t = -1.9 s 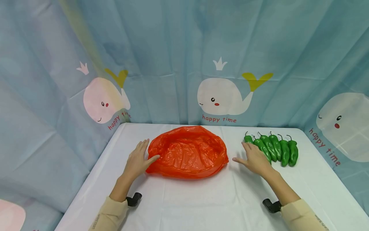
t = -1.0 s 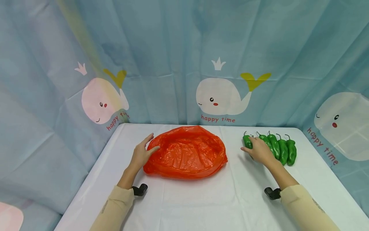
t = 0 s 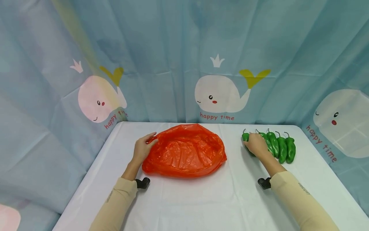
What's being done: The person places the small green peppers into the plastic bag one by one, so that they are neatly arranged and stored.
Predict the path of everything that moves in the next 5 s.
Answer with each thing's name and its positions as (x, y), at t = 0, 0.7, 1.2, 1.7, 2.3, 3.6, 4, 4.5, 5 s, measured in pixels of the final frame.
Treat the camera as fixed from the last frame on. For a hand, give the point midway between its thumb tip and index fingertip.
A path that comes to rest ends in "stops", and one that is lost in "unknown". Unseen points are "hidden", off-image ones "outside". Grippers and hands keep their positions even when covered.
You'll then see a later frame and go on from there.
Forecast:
small green pepper: (248, 142) (247, 143) (246, 144) (245, 143) (242, 138) (218, 133) (209, 135) (196, 140) (186, 147)
right hand: (244, 143) (243, 146) (242, 146) (241, 141) (238, 134) (214, 129) (204, 131) (191, 136) (181, 143)

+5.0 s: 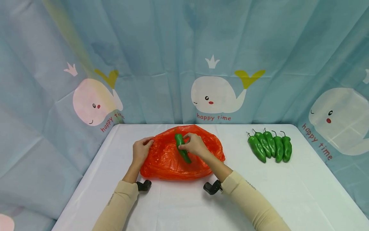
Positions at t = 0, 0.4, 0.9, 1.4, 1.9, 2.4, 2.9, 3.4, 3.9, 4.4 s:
small green pepper: (182, 148) (179, 154) (172, 157) (167, 158) stops
right hand: (177, 144) (173, 150) (168, 153) (165, 154) (169, 153) (182, 147) (194, 138) (210, 132) (225, 133) (238, 135)

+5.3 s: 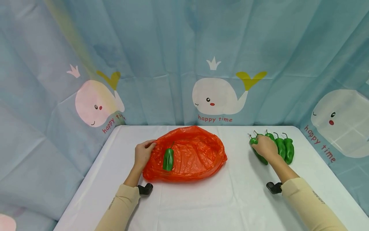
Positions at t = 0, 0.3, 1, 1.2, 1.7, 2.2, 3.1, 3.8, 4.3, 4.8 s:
small green pepper: (258, 150) (258, 149) (257, 149) (257, 149) (256, 149) (256, 149) (252, 148) (245, 142) (239, 139) (230, 135)
right hand: (253, 144) (256, 144) (257, 147) (256, 147) (255, 145) (255, 146) (250, 145) (242, 138) (236, 133) (226, 130)

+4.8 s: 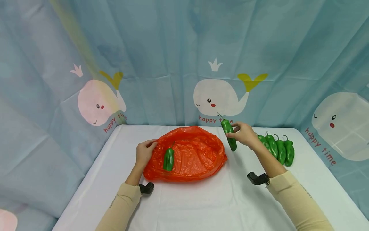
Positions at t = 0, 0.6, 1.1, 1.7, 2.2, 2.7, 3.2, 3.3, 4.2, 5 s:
small green pepper: (229, 134) (213, 136) (203, 141) (193, 148) (187, 156) (182, 159) (178, 163) stops
right hand: (227, 131) (210, 133) (199, 139) (188, 145) (182, 153) (177, 155) (174, 159) (175, 160) (196, 142) (221, 134)

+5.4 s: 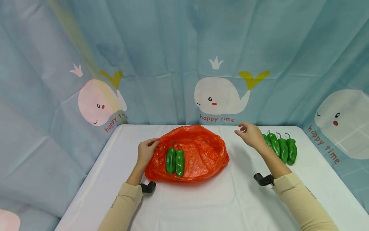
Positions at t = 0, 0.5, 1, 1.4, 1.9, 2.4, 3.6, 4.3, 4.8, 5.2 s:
small green pepper: (268, 144) (268, 144) (268, 144) (268, 144) (265, 146) (264, 145) (263, 145) (260, 145) (256, 144) (255, 144)
right hand: (234, 129) (246, 128) (256, 131) (260, 137) (262, 141) (262, 143) (263, 143) (257, 143) (254, 140) (253, 140)

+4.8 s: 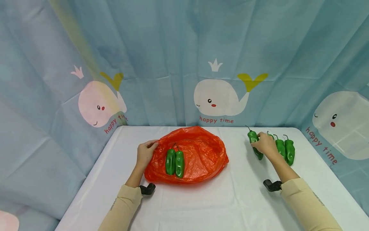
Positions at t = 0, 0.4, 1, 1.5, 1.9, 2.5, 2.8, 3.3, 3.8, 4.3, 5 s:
small green pepper: (255, 144) (254, 144) (253, 143) (252, 142) (251, 140) (248, 138) (246, 137) (242, 135) (237, 133) (230, 134) (215, 137)
right hand: (253, 141) (252, 141) (251, 139) (250, 138) (248, 136) (246, 134) (244, 134) (240, 131) (235, 129) (227, 131) (212, 134)

